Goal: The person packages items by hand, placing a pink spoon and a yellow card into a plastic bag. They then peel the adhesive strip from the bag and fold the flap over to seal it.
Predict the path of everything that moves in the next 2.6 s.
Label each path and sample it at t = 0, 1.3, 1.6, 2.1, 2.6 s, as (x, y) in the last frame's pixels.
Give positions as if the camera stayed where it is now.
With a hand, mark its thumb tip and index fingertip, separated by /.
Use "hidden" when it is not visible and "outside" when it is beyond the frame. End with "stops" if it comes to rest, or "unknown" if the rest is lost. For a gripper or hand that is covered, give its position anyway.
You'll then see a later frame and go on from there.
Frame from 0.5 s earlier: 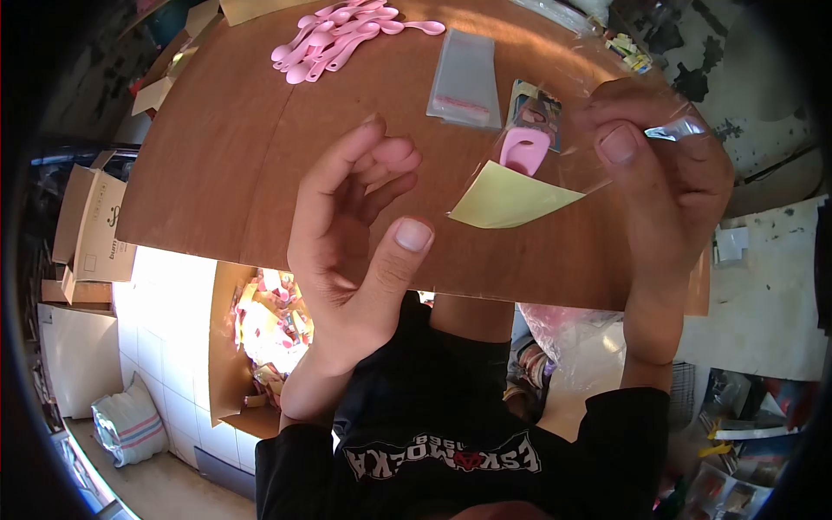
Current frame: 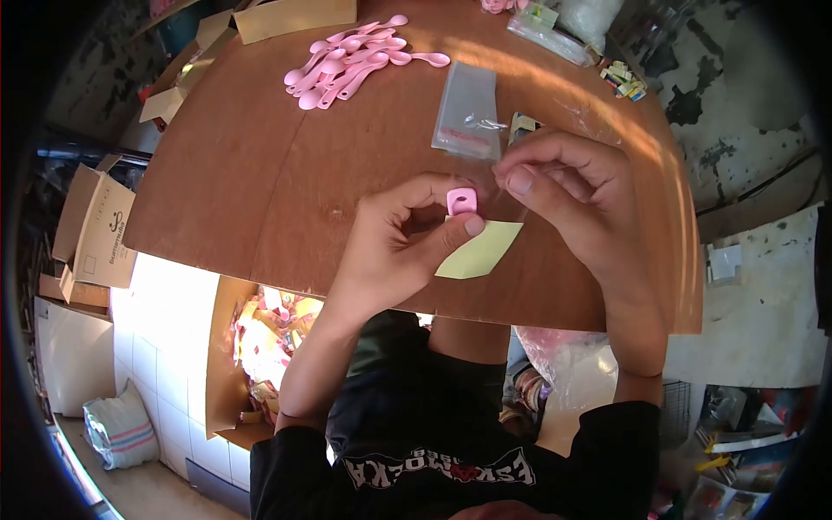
clear plastic bag with pink spoon and yellow card: (478, 237) (465, 246) (459, 247) (375, 345) hidden
left hand: (476, 226)/(473, 191) (427, 207)/(448, 191) (420, 207)/(438, 194) (362, 348)/(368, 318) (337, 362)/(327, 331)
right hand: (509, 181)/(502, 160) (502, 205)/(492, 204) (503, 213)/(490, 208) (498, 194)/(491, 180) (478, 127)/(477, 125)

